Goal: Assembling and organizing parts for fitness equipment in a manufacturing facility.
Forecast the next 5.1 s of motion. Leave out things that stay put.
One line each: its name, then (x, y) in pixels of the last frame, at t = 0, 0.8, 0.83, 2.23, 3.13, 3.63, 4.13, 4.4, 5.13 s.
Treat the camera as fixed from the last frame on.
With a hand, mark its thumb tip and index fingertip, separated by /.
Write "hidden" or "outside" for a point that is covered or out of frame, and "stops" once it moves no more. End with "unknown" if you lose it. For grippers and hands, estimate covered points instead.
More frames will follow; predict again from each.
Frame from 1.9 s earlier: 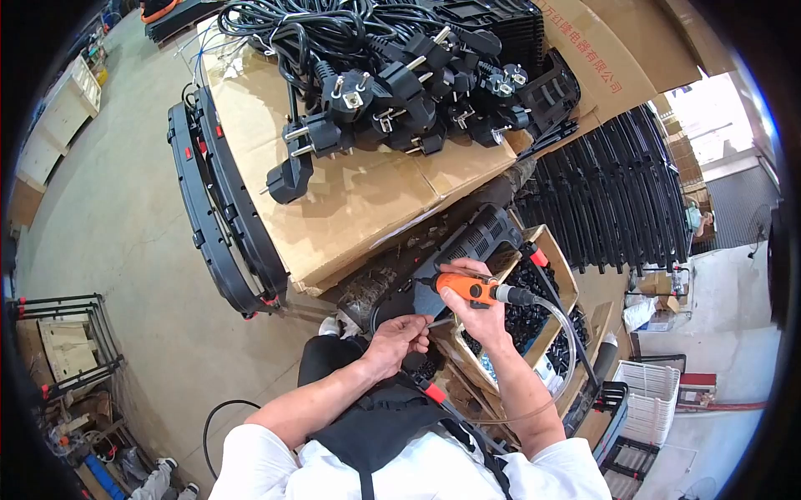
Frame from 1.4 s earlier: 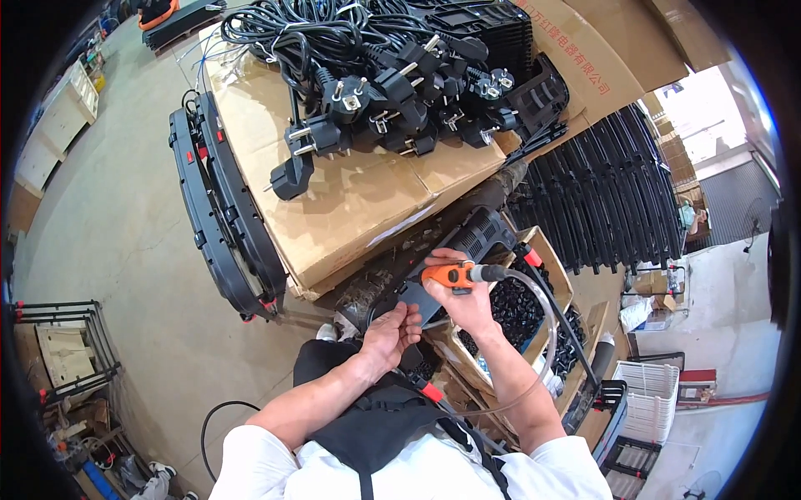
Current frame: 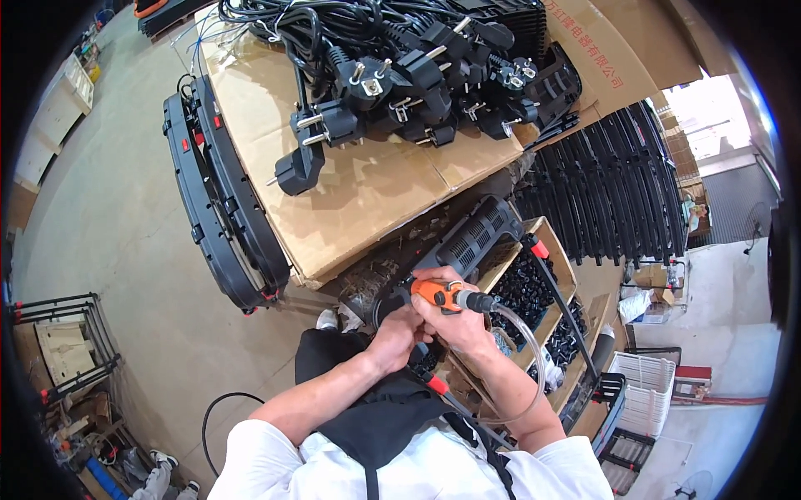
orange pneumatic screwdriver: (443, 295) (533, 457) (526, 465) (455, 388) stops
black treadmill frame with console housing: (466, 245) (454, 247) (454, 247) (444, 254) (436, 258) hidden (191, 251) (197, 246) (198, 212)
left hand: (419, 310)/(431, 309) (500, 325)/(503, 324) (503, 330)/(505, 327) (425, 364)/(423, 366) (422, 403)/(421, 399) (155, 412)/(155, 374) (115, 236)/(119, 219) (150, 197)/(152, 189) (190, 210)/(213, 215)
right hand: (419, 300)/(422, 280) (511, 451)/(534, 445) (504, 460)/(526, 455) (451, 451)/(448, 446) (611, 297)/(607, 300) (622, 484)/(624, 453) (296, 401)/(300, 385) (255, 356)/(257, 344) (289, 352)/(299, 351)

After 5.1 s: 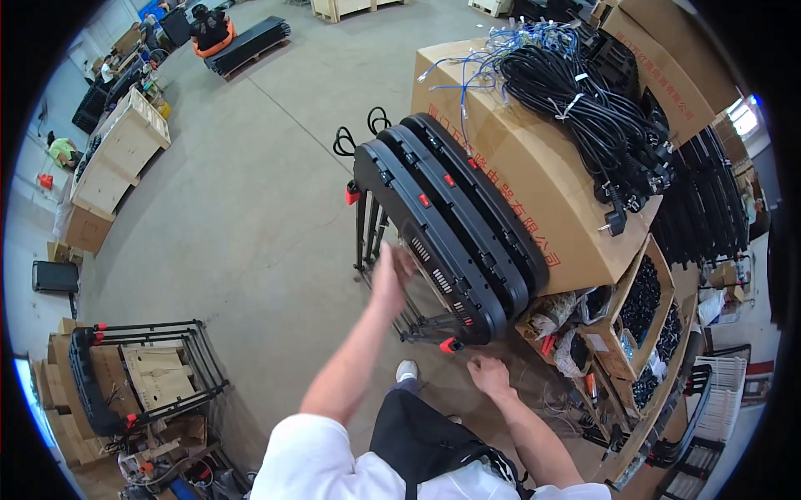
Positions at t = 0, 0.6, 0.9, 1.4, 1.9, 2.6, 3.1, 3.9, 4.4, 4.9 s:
bare black metal frame with red clips: hidden hidden (697, 443) (689, 433) (688, 446) outside (651, 476) (621, 414) (621, 409) (634, 423)
left hand: (385, 240)/(405, 244) (383, 361)/(385, 351) (446, 373)/(434, 372) (562, 399)/(554, 390) (610, 413)/(604, 411) outside (642, 494)/(638, 488) (549, 268)/(542, 274) (568, 267)/(565, 257) (623, 457)/(619, 455)
right hand: (474, 364)/(478, 363) (522, 427)/(521, 421) (623, 453)/(621, 452) (671, 453)/(668, 453) (673, 464)/(665, 466) outside outside (661, 456)/(659, 456) (631, 443)/(629, 440) (619, 471)/(616, 466)

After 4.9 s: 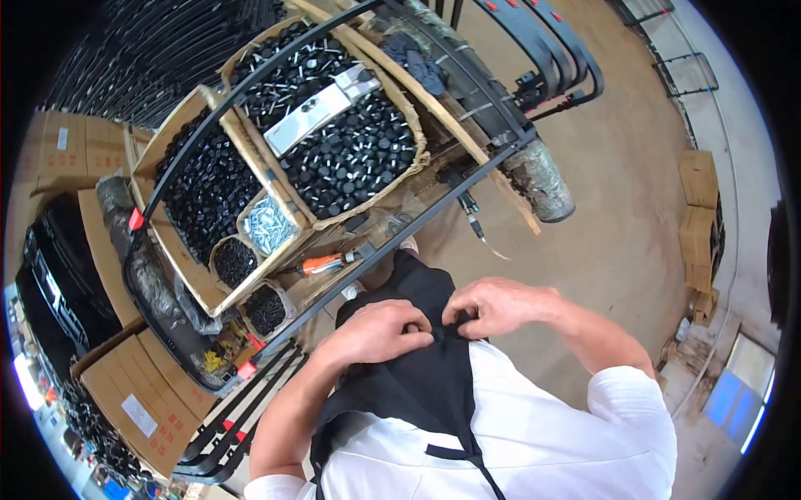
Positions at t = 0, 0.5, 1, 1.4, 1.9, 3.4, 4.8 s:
left hand: (423, 336)/(422, 329) (443, 341)/(434, 321) (430, 333)/(424, 336) (436, 331)/(426, 346) (433, 323)/(429, 321) (404, 309)/(393, 307) (331, 377)/(331, 368)
right hand: (465, 330)/(455, 322) (475, 328)/(471, 315) (443, 348)/(443, 327) (445, 346)/(443, 325) (451, 330)/(447, 316) (449, 332)/(448, 313) (448, 328)/(446, 326)

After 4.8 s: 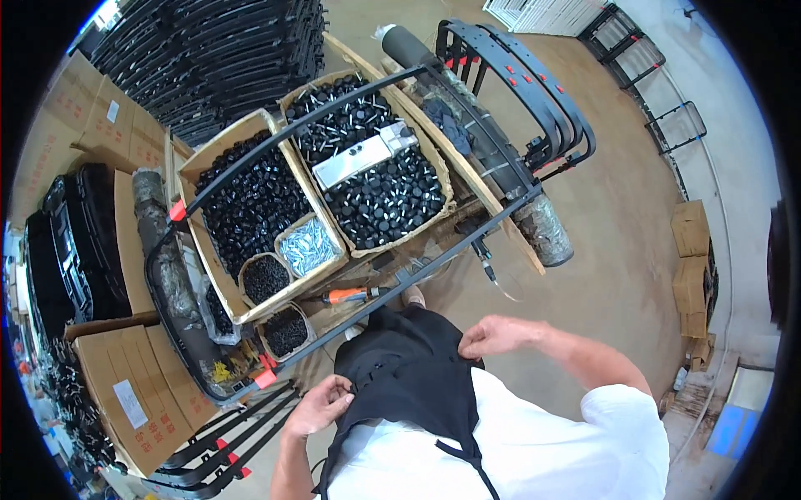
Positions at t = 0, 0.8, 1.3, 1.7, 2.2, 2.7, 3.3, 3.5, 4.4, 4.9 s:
left hand: (351, 398)/(350, 390) (367, 365)/(366, 358) (493, 342)/(488, 331) (505, 340)/(499, 324) (480, 328)/(469, 318) (432, 319)/(432, 315) (391, 394)/(387, 385) (390, 388)/(384, 379) (447, 352)/(436, 344) (446, 351)/(435, 347)
right hand: (467, 351)/(463, 352) (503, 330)/(500, 335) (509, 350)/(504, 343) (516, 328)/(506, 323) (505, 329)/(506, 335) (511, 328)/(512, 335) (463, 312)/(462, 326) (459, 318)/(460, 331) (458, 341)/(470, 346) (471, 330)/(484, 337)

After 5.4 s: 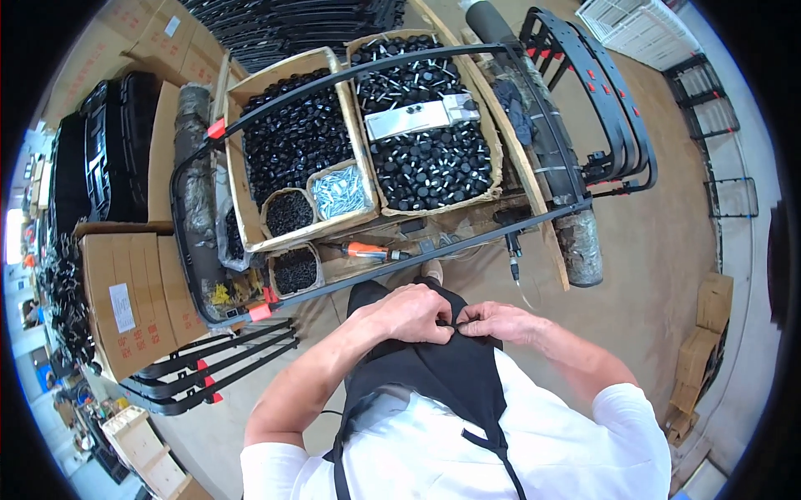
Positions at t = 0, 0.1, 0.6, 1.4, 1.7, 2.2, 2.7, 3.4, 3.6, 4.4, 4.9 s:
left hand: (445, 333)/(441, 321) (438, 332)/(436, 321) (398, 329)/(395, 319) (416, 330)/(412, 320) (369, 324)/(372, 324) (360, 424)/(367, 420) (370, 430)/(375, 426) (345, 360)/(343, 356) (398, 341)/(392, 331) (389, 337)/(380, 311) (387, 335)/(381, 316)
right hand: (461, 332)/(457, 335) (466, 326)/(464, 334) (468, 318)/(470, 329) (448, 308)/(462, 316) (470, 308)/(474, 318) (510, 370)/(507, 365) (523, 380)/(520, 372) (448, 300)/(429, 294) (442, 315)/(430, 309) (403, 335)/(395, 315) (409, 331)/(398, 305)

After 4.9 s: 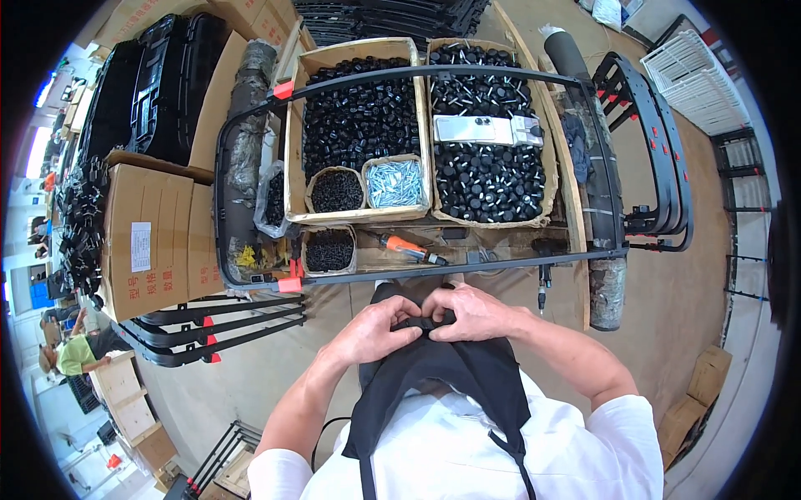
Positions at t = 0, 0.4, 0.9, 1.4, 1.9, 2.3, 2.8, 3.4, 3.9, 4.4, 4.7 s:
left hand: (418, 335)/(413, 316) (418, 331)/(415, 313) (418, 334)/(415, 316) (421, 337)/(419, 317) (414, 335)/(416, 295) (414, 336)/(418, 305) (427, 331)/(424, 310) (427, 336)/(424, 314) (428, 340)/(423, 318) (417, 335)/(416, 304) (416, 335)/(410, 299)
right hand: (439, 336)/(432, 309) (454, 326)/(467, 316) (446, 314)/(447, 302) (458, 318)/(458, 310) (427, 339)/(426, 310) (430, 337)/(430, 315) (453, 319)/(452, 314) (458, 323)/(456, 318) (468, 321)/(470, 316) (444, 321)/(439, 310) (419, 330)/(421, 316)

